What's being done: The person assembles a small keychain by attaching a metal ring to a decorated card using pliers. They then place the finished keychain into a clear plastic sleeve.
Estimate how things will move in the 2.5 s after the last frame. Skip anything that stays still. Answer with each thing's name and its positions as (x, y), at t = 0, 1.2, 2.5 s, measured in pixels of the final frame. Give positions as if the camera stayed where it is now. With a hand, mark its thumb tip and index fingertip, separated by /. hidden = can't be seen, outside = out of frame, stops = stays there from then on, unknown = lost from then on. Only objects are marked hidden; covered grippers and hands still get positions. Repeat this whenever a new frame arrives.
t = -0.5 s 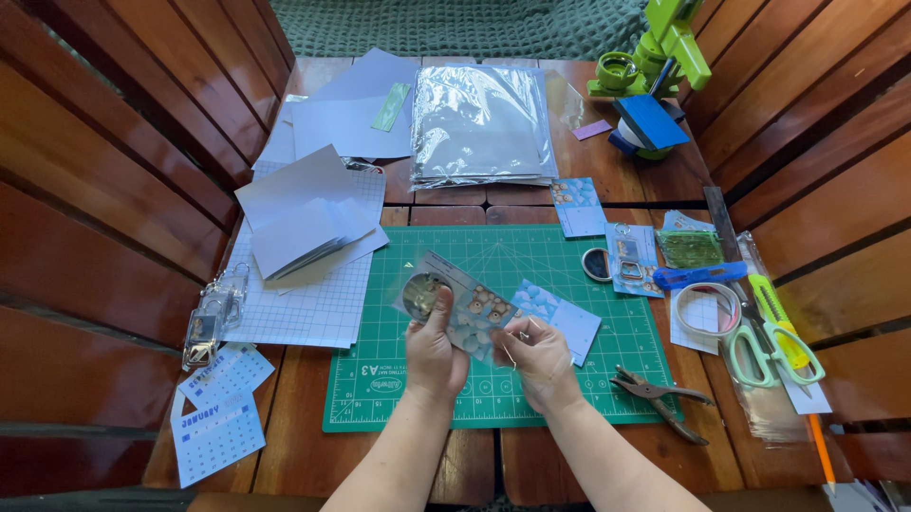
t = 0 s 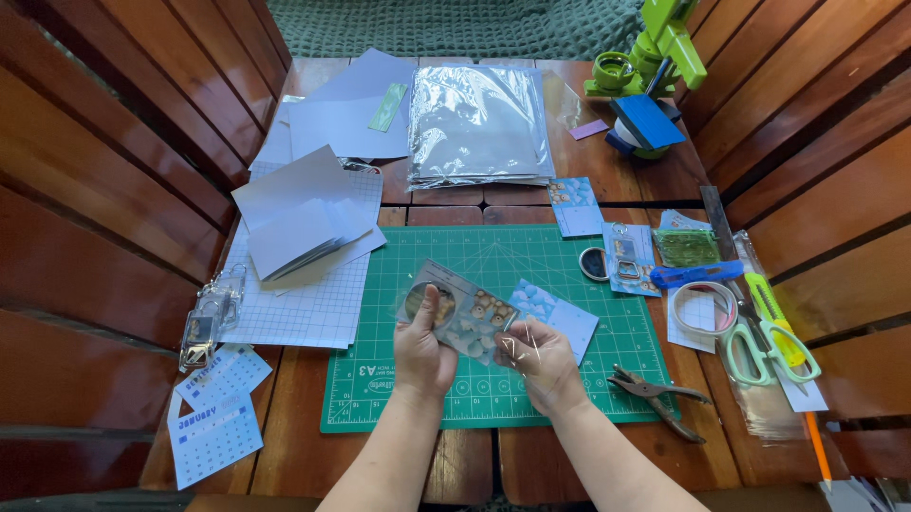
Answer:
clear plastic sleeve with decorated card and round keychain: (463, 316) (454, 295) (446, 338)
left hand: (435, 286)/(433, 278) (414, 295)/(406, 285) (433, 355)/(448, 350)
right hand: (498, 337)/(508, 334) (627, 308)/(529, 294) (459, 392)/(447, 389)

